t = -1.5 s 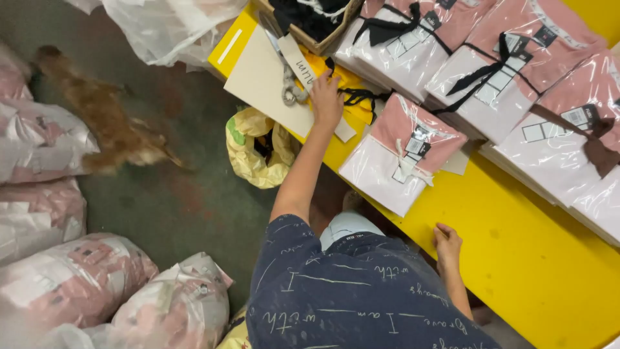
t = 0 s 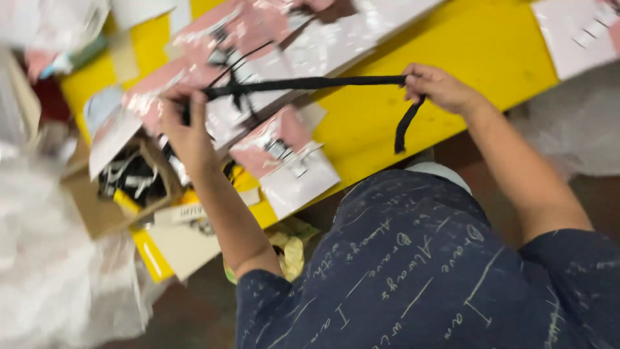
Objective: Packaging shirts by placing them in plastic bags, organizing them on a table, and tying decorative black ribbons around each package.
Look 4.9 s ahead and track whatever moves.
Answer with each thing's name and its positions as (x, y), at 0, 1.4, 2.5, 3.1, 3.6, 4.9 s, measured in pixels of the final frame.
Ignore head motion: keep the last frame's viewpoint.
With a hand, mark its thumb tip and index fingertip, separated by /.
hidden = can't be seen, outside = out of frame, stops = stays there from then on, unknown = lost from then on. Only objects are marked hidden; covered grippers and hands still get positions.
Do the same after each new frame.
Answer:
black fabric ribbon: (315, 82) (468, 59) (407, 84) stops
bagged pink and white shirt: (581, 34) outside (453, 58) stops
left hand: (196, 93)/(192, 94) (422, 102)/(398, 87) outside outside outside outside
right hand: (406, 80)/(403, 84) outside outside outside outside outside

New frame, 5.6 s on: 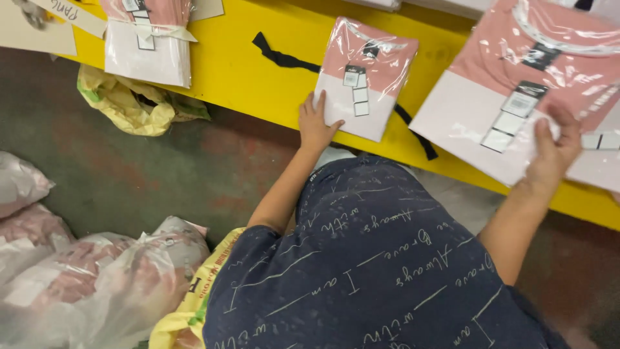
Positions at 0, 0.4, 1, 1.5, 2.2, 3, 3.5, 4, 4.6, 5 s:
bagged pink and white shirt: (523, 92) (358, 123) (316, 137) (293, 179) (293, 179) hidden hidden hidden hidden hidden
bagged pink and white shirt: (599, 150) (599, 150) (599, 150) (502, 100) (400, 97) (359, 94) (335, 105) (335, 105) (335, 105) hidden
bagged pink and white shirt: hidden hidden (539, 177) (539, 177) (539, 177) (539, 177) (546, 127) (480, 133) (340, 186) (347, 147)
left hand: (343, 120)/(323, 91) (330, 103)/(331, 92) (329, 96)/(327, 81) (351, 111)/(350, 93) (339, 104)/(338, 73) (336, 57)/(336, 39) (351, 128)/(355, 92) (346, 106)/(340, 77) (353, 117)/(360, 108) (346, 87)/(336, 65)
right hand: (539, 117)/(555, 105) (432, 126)/(444, 112) (497, 156)/(508, 172) (490, 134)/(497, 125) (392, 143)/(396, 121) (383, 124)/(387, 110) (541, 146)/(536, 138) (493, 147)/(517, 133) (387, 98)/(404, 86) (398, 110)/(416, 96)

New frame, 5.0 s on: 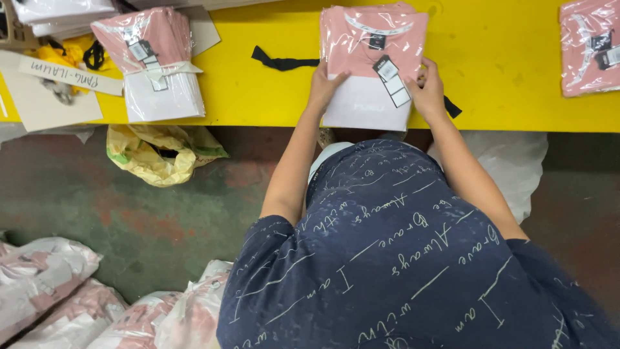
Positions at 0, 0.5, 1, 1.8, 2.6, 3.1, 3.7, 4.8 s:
bagged pink and white shirt: (373, 71) (379, 62) (387, 60) (363, 72) (363, 72) (363, 72) hidden hidden
bagged pink and white shirt: (593, 48) (593, 48) (593, 48) (593, 48) (492, 60) (397, 88) (374, 65) (369, 66)
left hand: (350, 70)/(334, 56) (335, 63)/(332, 61) (329, 64)/(328, 61) (315, 79)/(303, 65) (342, 78)/(319, 54) (376, 73)/(380, 61) (336, 59)/(338, 45) (328, 62)/(315, 56)
right hand: (406, 77)/(419, 59) (405, 73)/(418, 53) (401, 71)/(414, 51) (559, 92)/(561, 100) (516, 86)/(530, 60) unknown

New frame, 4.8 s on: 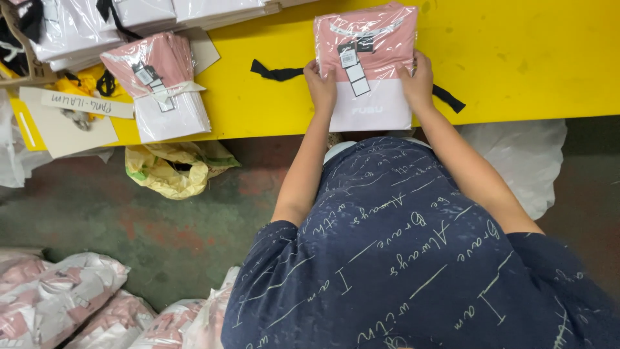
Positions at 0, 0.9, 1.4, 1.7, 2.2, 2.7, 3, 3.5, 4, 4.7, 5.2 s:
bagged pink and white shirt: (368, 68) (364, 65) (362, 62) (363, 59) (361, 58) (367, 65) (367, 65) (360, 65) (360, 55) (361, 60) (368, 66)
left hand: (330, 66)/(316, 61) (326, 62)/(317, 67) (327, 60)/(318, 68) (326, 61)/(319, 67) (325, 61)/(318, 68) (332, 59)/(313, 64) (329, 40)/(316, 61) (327, 45)/(313, 58) (327, 45)/(316, 58) (327, 44)/(317, 54) (351, 74)/(324, 51)
right hand: (399, 62)/(410, 48) (387, 74)/(402, 52) (383, 75)/(401, 52) (377, 81)/(398, 52) (375, 81)/(395, 53) (395, 60)/(407, 46) (384, 35)/(407, 33) (380, 33)/(399, 37) (379, 29)/(396, 33) (383, 30)/(400, 32) (382, 58)/(392, 36)

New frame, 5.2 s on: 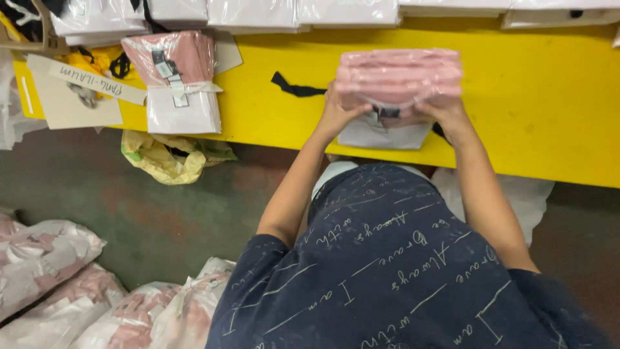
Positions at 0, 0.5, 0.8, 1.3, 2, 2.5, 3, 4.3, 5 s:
black fabric ribbon: (310, 91) (310, 91) (310, 91) (310, 91) (310, 91) (310, 91) (310, 91) (429, 125) (376, 96)
bagged pink and white shirt: (399, 54) (395, 103) (398, 99) (398, 99) (400, 90) hidden hidden hidden hidden
bagged pink and white shirt: (399, 62) (394, 114) (397, 111) (397, 110) (398, 101) hidden hidden hidden hidden
bagged pink and white shirt: (399, 73) (393, 125) (396, 121) (395, 121) (397, 113) hidden hidden hidden hidden
bagged pink and white shirt: (399, 82) (391, 136) (394, 132) (394, 132) (395, 124) hidden hidden hidden hidden
bagged pink and white shirt: (392, 105) (388, 147) (391, 143) (392, 144) (393, 135) (382, 104) (359, 100) (368, 118) (368, 118)
left hand: (374, 110)/(352, 81) (346, 112)/(352, 95) (356, 112)/(357, 91) (364, 118)/(357, 90) (374, 122)/(357, 84) (365, 105)/(349, 85) (345, 101)/(331, 74) (278, 93)/(274, 103) (389, 100)/(398, 102)
right hand: (406, 99)/(419, 79) (391, 134)/(404, 113) (427, 164)/(440, 142) (442, 203)/(455, 181) (403, 131)/(413, 112) (398, 107)/(417, 84) (394, 98)/(403, 84) (509, 102)/(491, 101) (381, 101)/(384, 114)

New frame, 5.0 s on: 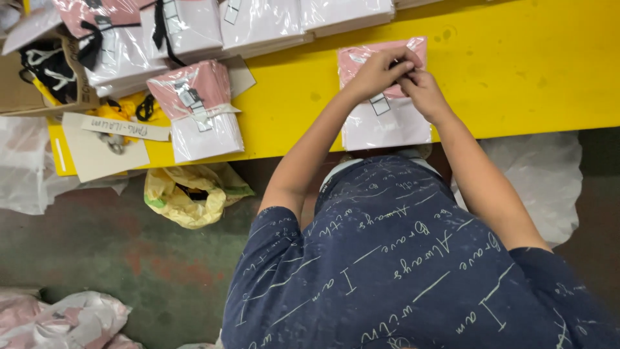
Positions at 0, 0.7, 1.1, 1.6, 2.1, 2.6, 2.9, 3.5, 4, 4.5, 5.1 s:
black fabric ribbon: (397, 66) (399, 79) (403, 67) (393, 91) (391, 99) (391, 96) (387, 100) (385, 108) (383, 102) stops
left hand: (411, 65)/(419, 65) (374, 67)/(380, 67) (389, 88)/(388, 84) (352, 91)/(345, 95) (373, 98)/(369, 89) (365, 77)/(375, 79) (383, 103)/(375, 102) (376, 110)/(370, 113) (373, 105)/(368, 109) (377, 96)/(371, 102) (389, 82)/(390, 85)
right hand: (400, 76)/(405, 87) (419, 60)/(406, 74) (393, 73)/(388, 94) (456, 75)/(450, 86) (417, 96)/(421, 92) (431, 71)/(419, 78) (399, 104)/(395, 98) (403, 109)/(397, 107) (393, 111)/(391, 107) (391, 87)/(386, 83) (391, 92)/(396, 83)

